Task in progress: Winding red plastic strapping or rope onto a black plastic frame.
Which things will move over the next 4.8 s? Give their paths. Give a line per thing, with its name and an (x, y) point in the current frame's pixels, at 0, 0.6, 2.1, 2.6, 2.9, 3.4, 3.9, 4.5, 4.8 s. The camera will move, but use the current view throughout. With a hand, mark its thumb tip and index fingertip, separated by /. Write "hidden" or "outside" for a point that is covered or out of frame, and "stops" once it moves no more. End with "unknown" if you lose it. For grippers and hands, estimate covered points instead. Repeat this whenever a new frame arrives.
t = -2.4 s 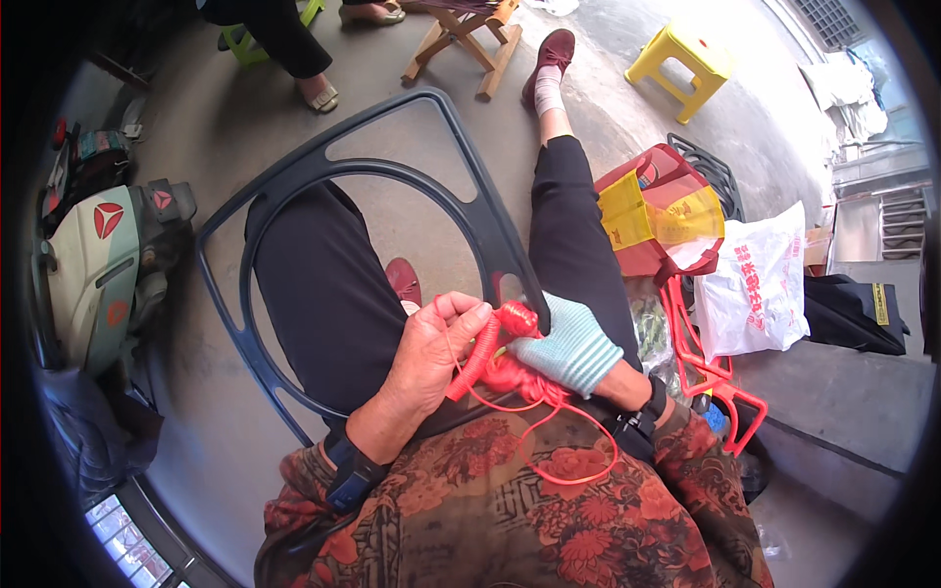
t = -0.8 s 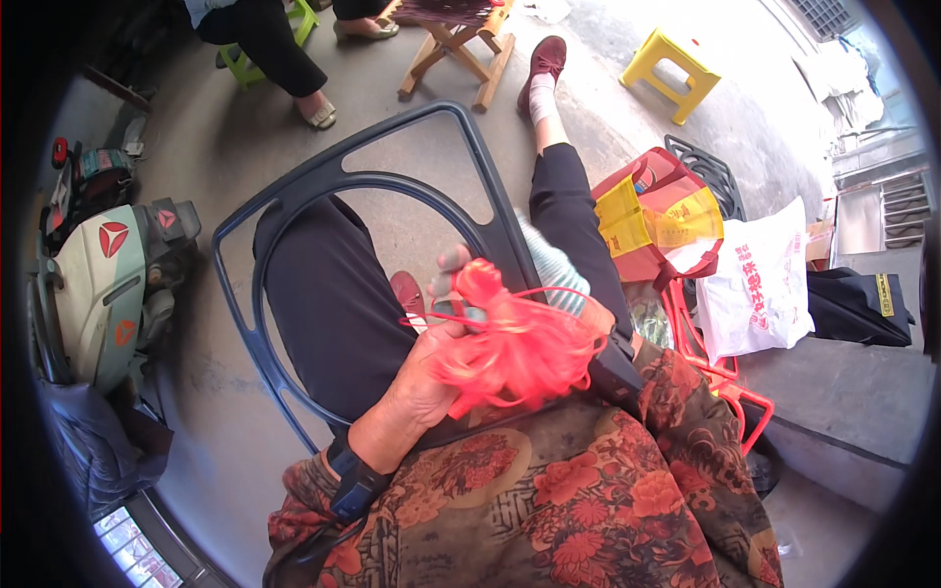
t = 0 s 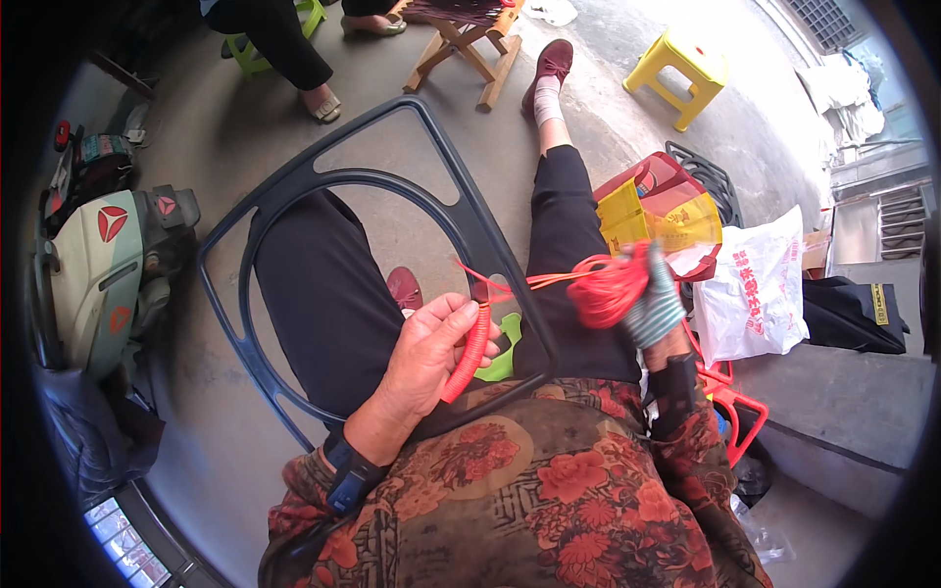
bundle of red plastic rope: (610, 287) (583, 257) (574, 291) (716, 293) (579, 304) (592, 308) (547, 292) (535, 301) (536, 307)
left hand: (468, 305)/(476, 308) (467, 308)/(469, 315) (467, 305)/(478, 311) (454, 299)/(464, 303) (467, 303)/(473, 307) (474, 305)/(491, 305) (480, 353)/(495, 352) (485, 347)/(489, 360) (487, 357)/(491, 369)
right hand: (652, 244)/(629, 252) (599, 242)/(604, 227) (624, 245)/(592, 245) (722, 248)/(701, 244) (572, 273)/(560, 278) (610, 240)/(592, 259) (507, 313)/(528, 302) (499, 315)/(521, 303) (501, 319)/(522, 307)

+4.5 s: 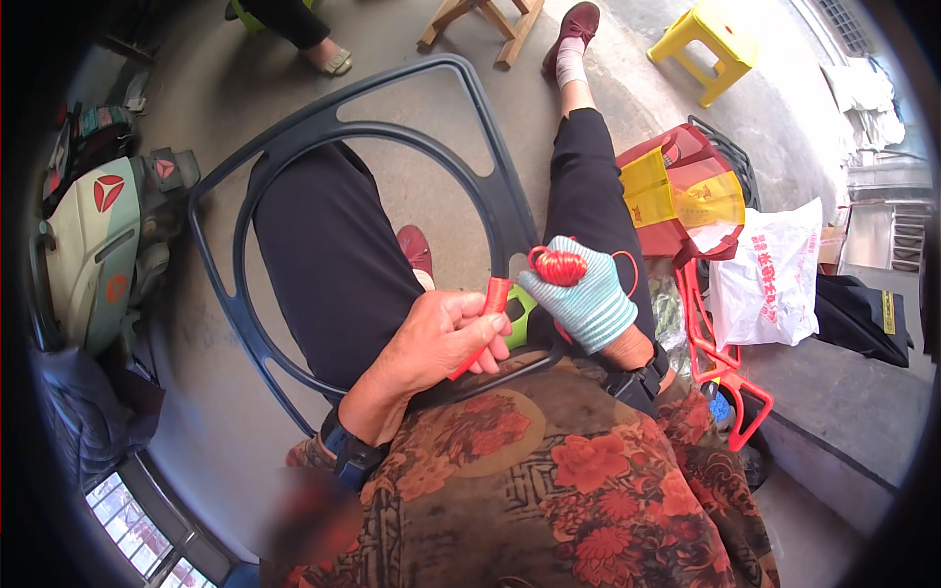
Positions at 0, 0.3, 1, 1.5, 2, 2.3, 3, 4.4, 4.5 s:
black plastic frame: (373, 247) (377, 254) (379, 247) (382, 242) (393, 243) (387, 245) (375, 254) (401, 242) (399, 243)
bundle of red plastic rope: (557, 268) (558, 274) (559, 267) (592, 273) (477, 225) (541, 285) (525, 318) (435, 251) (439, 273)
left hand: (503, 315)/(506, 329) (505, 326)/(507, 339) (491, 270)/(514, 283) (490, 280)/(504, 290) (511, 302)/(521, 315) (510, 303)/(517, 290) (485, 286)/(489, 283) (511, 299)/(518, 303) (510, 299)/(519, 302)
right hand: (518, 280)/(542, 268) (520, 285)/(543, 273) (519, 275)/(544, 267) (574, 235)/(565, 240) (525, 190)/(517, 179) (538, 192)/(471, 217) (514, 307)/(510, 288) (516, 201)/(497, 193) (509, 207)/(478, 207)

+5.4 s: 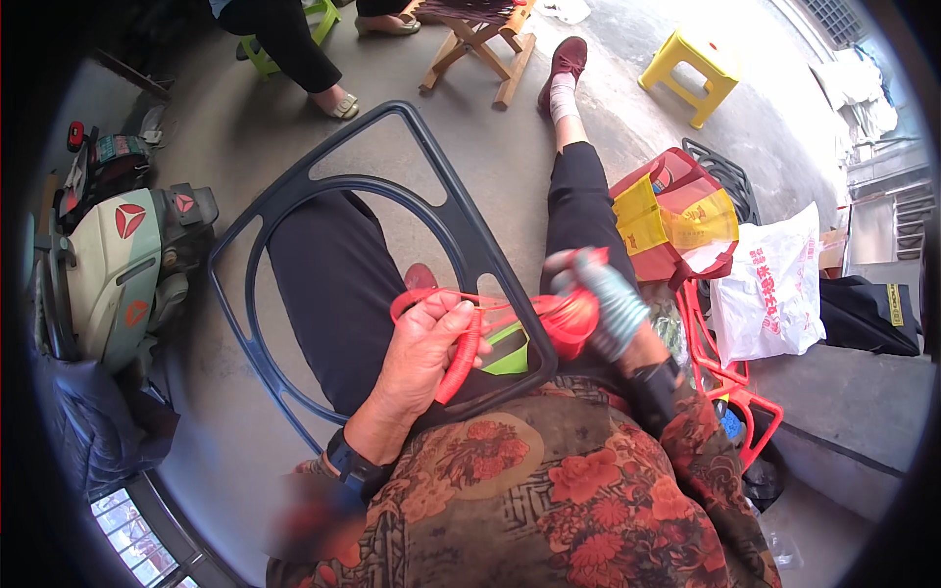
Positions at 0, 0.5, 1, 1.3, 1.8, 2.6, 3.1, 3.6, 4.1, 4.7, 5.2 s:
black plastic frame: (376, 285) (380, 277) (393, 277) (388, 281) (377, 286) (378, 280) (391, 289) (378, 302) (353, 295) (374, 294) (369, 291)
bundle of red plastic rope: (570, 313) (697, 272) (423, 302) (438, 322) (519, 355) (707, 296) (503, 234) (534, 329) (528, 358) (615, 288) (695, 277)
left hand: (463, 304)/(470, 306) (454, 297)/(466, 301) (491, 321)/(496, 316) (489, 323)/(495, 312) (478, 313)/(480, 312) (474, 303)/(487, 305) (504, 327)/(514, 329) (493, 315)/(504, 306) (476, 307)/(488, 308) (481, 304)/(494, 310) (472, 301)/(487, 305)
right hand: (583, 255)/(558, 265) (737, 235)/(711, 234) (479, 238)/(452, 253) (524, 199)/(446, 224) (509, 353)/(508, 333) (739, 245)/(718, 248) (535, 230)/(552, 202) (502, 295)/(488, 263) (519, 315)/(488, 307) (645, 238)/(622, 246) (719, 236)/(699, 243)

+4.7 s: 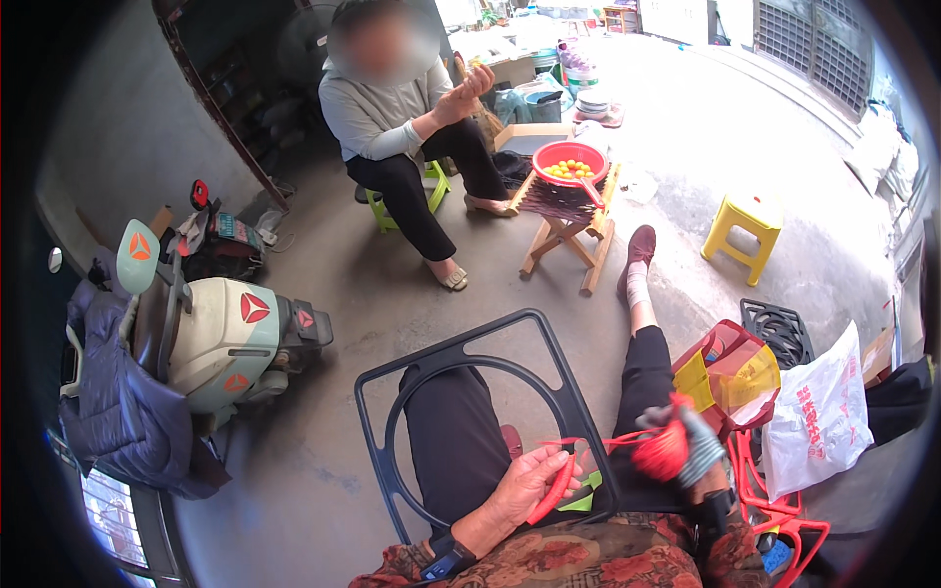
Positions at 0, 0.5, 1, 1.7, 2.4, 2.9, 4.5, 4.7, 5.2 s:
bundle of red plastic rope: (665, 444) (742, 427) (542, 440) (583, 497) (721, 436) (646, 430) (665, 449) (632, 401) (612, 461)
left hand: (561, 454)/(570, 459) (554, 451)/(565, 455) (577, 466)/(590, 467) (568, 465)/(577, 464) (562, 455)/(571, 459) (560, 453)/(564, 457) (557, 455)/(564, 461) (560, 458)/(566, 461) (570, 470)/(581, 461)
right hand: (689, 403)/(672, 411) (761, 387)/(745, 398) (582, 402)/(568, 405) (580, 487)/(582, 473) (745, 399)/(719, 400) (651, 408)/(657, 396) (674, 414)/(669, 416) (624, 406)/(634, 386) (600, 408)/(554, 413)

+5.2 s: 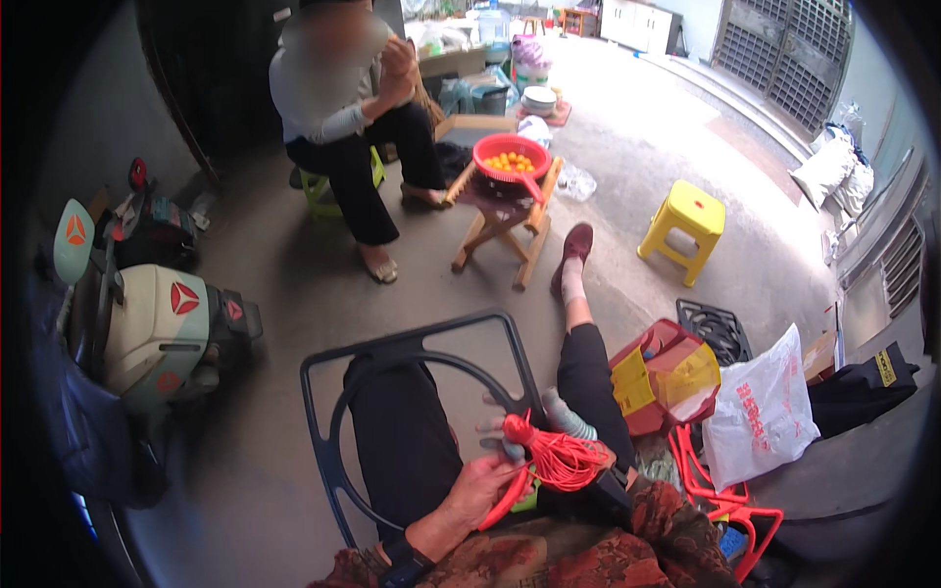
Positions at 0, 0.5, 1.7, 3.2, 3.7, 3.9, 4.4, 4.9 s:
bundle of red plastic rope: (556, 453) (526, 491) (515, 398) (635, 416) (637, 415) (544, 386) (535, 468) (517, 494)
left hand: (512, 462)/(522, 452) (502, 442)/(508, 446) (512, 461)/(523, 466) (491, 445)/(500, 454) (486, 444)/(489, 448) (501, 452)/(503, 457) (501, 448)/(505, 446) (495, 451)/(497, 454)
right hand: (540, 399)/(492, 405) (527, 472)/(518, 458) (536, 390)/(541, 378) (666, 380)/(641, 378) (641, 391)/(641, 378) (553, 388)/(558, 369) (519, 416)/(493, 418) (508, 483)/(511, 468)

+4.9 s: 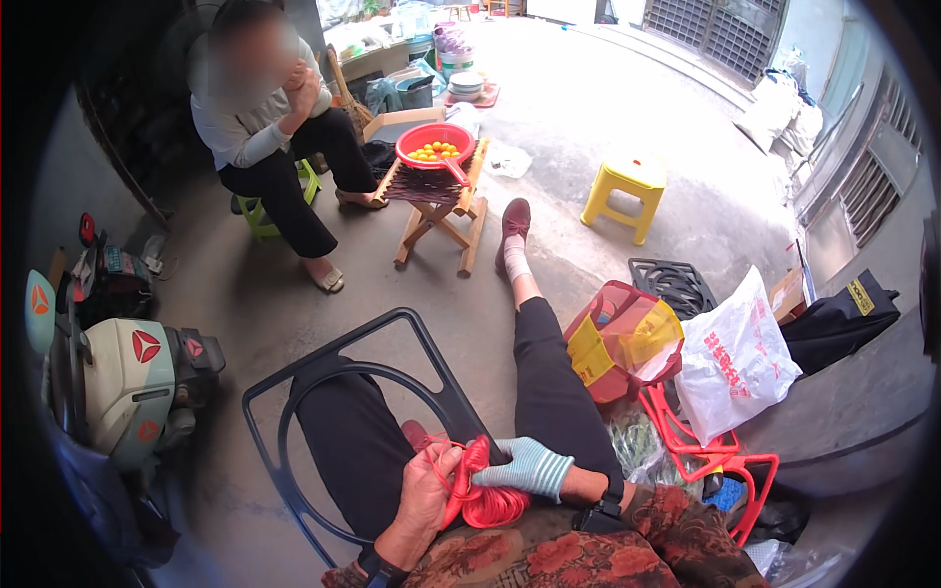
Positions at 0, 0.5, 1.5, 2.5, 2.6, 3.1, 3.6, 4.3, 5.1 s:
black plastic frame: (373, 441) (375, 445) (391, 426) (367, 440) (370, 442) (378, 443) (386, 437) (375, 437) (383, 449)
bundle of red plastic rope: (488, 490) (557, 420) (425, 427) (489, 493) (488, 489) (656, 373) (510, 373) (490, 480) (498, 481)
left hand: (455, 450)/(458, 453) (449, 453)/(456, 454) (466, 445)/(477, 447) (454, 451)/(459, 452) (453, 449)/(457, 449) (450, 449)/(464, 451) (461, 448)/(467, 452) (459, 447)/(461, 444) (471, 442)/(479, 446)
right hand: (476, 480)/(479, 464) (578, 377)/(557, 393) (461, 377)/(447, 384) (478, 480)/(480, 468) (485, 463)/(470, 466) (669, 331)/(644, 345) (512, 373)/(522, 353) (480, 455)/(478, 443) (501, 469)/(483, 455)

